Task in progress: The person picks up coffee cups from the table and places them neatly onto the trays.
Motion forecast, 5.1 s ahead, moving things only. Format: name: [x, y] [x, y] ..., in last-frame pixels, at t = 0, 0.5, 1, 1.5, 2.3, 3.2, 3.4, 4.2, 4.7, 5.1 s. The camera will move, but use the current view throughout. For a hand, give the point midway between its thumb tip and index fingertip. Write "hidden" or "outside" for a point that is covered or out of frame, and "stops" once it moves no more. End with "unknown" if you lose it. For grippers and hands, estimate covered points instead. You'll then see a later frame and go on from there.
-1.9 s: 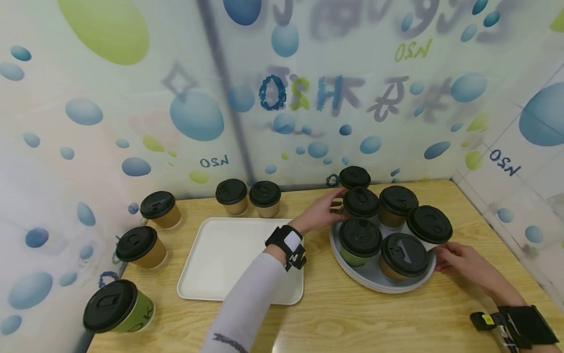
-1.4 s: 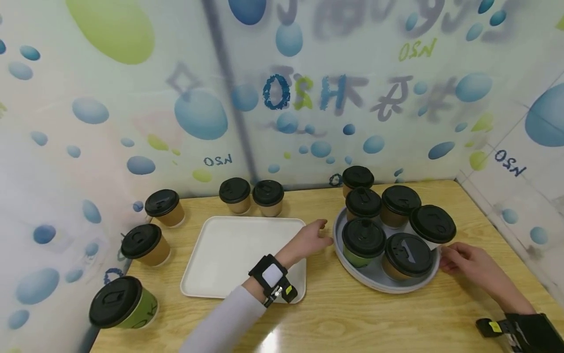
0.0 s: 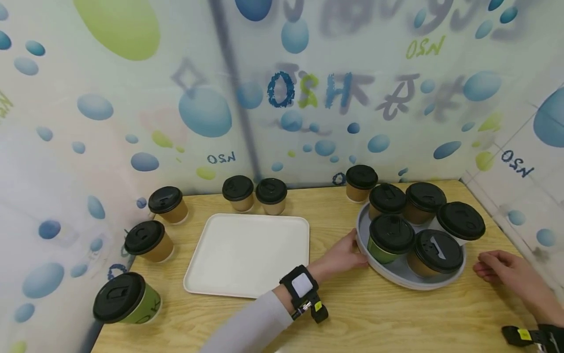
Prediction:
round gray tray with cups: [412, 248] [428, 246] stops
white rectangular tray: [251, 254] [251, 254] [251, 254] [251, 254] [250, 255] [262, 255] stops
left hand: [363, 241] [376, 242] [356, 232] [307, 228] [292, 299] [310, 298] [313, 295] [280, 288] [276, 298] [277, 297]
right hand: [477, 254] [485, 254] [511, 247] [503, 223] [365, 226] [354, 226] [354, 225] [339, 204] [351, 189] [355, 187]

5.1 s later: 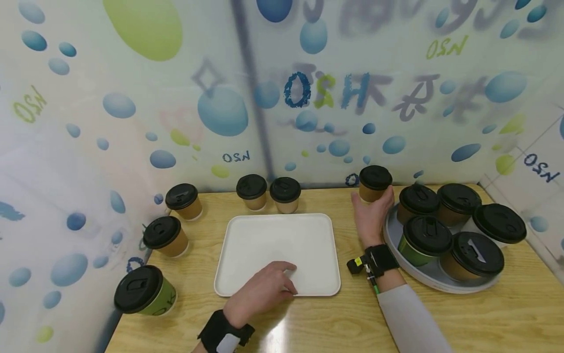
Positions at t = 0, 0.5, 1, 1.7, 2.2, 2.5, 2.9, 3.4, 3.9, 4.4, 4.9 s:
brown coffee cup with black lid: [375, 184] [374, 184] [375, 183] [375, 184] [370, 183] [367, 183] [360, 184] [343, 196] [327, 210] [320, 215] [319, 215]
right hand: [370, 188] [371, 185] [371, 182] [370, 182] [364, 181] [361, 180] [355, 183] [336, 195] [323, 211] [316, 215] [315, 216]

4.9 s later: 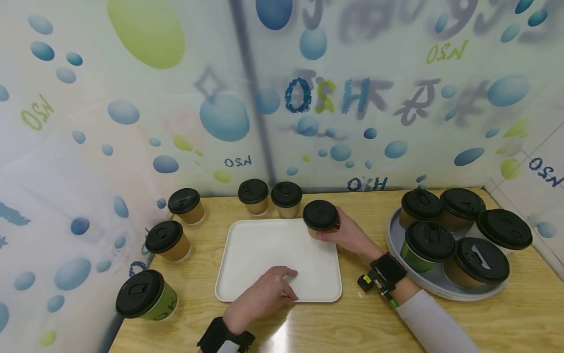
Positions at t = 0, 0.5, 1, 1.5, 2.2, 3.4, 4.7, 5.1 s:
right hand: [316, 221] [317, 221] [335, 234] [338, 258] stops

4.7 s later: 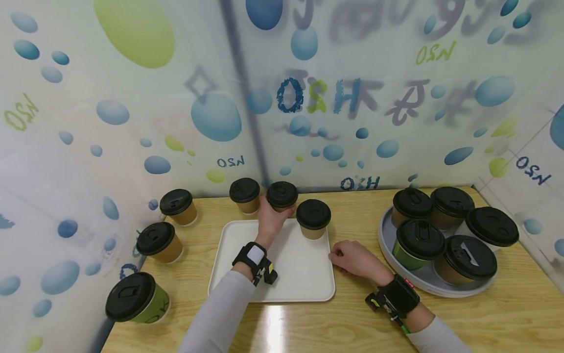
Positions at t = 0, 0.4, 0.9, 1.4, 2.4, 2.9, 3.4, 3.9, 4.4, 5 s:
brown coffee cup with black lid: [282, 200] [281, 198] [276, 200] [273, 209] [279, 224] stops
left hand: [277, 200] [276, 198] [272, 201] [270, 209] [276, 224] [274, 223] [274, 226] [248, 225] [227, 208] [226, 200]

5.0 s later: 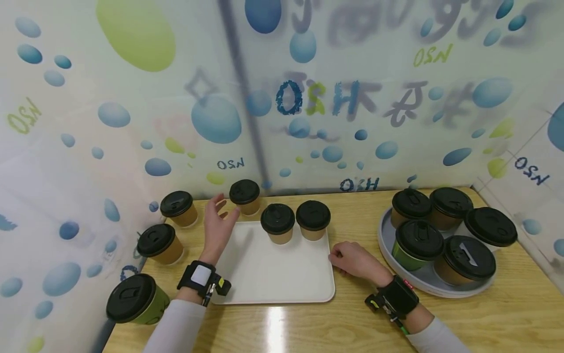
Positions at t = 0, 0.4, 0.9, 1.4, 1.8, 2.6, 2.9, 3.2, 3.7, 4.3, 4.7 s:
brown coffee cup with black lid: [246, 197] [246, 197] [246, 197] [246, 196] [245, 195] [231, 199] [230, 204] [230, 210] [233, 219] [239, 228] [242, 228]
left hand: [226, 201] [228, 197] [235, 195] [241, 196] [240, 195] [227, 198] [226, 205] [226, 211] [229, 221] [233, 229] [235, 229]

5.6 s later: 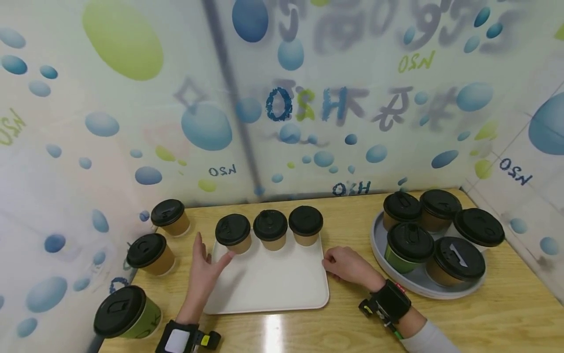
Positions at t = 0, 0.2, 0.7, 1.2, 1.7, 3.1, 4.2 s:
green coffee cup with black lid: [128, 314] [128, 314] [128, 314] [128, 314] [128, 314] [139, 296] [235, 271]
left hand: [209, 242] [197, 242] [164, 242] [123, 260] [110, 279] [126, 288] [236, 265]

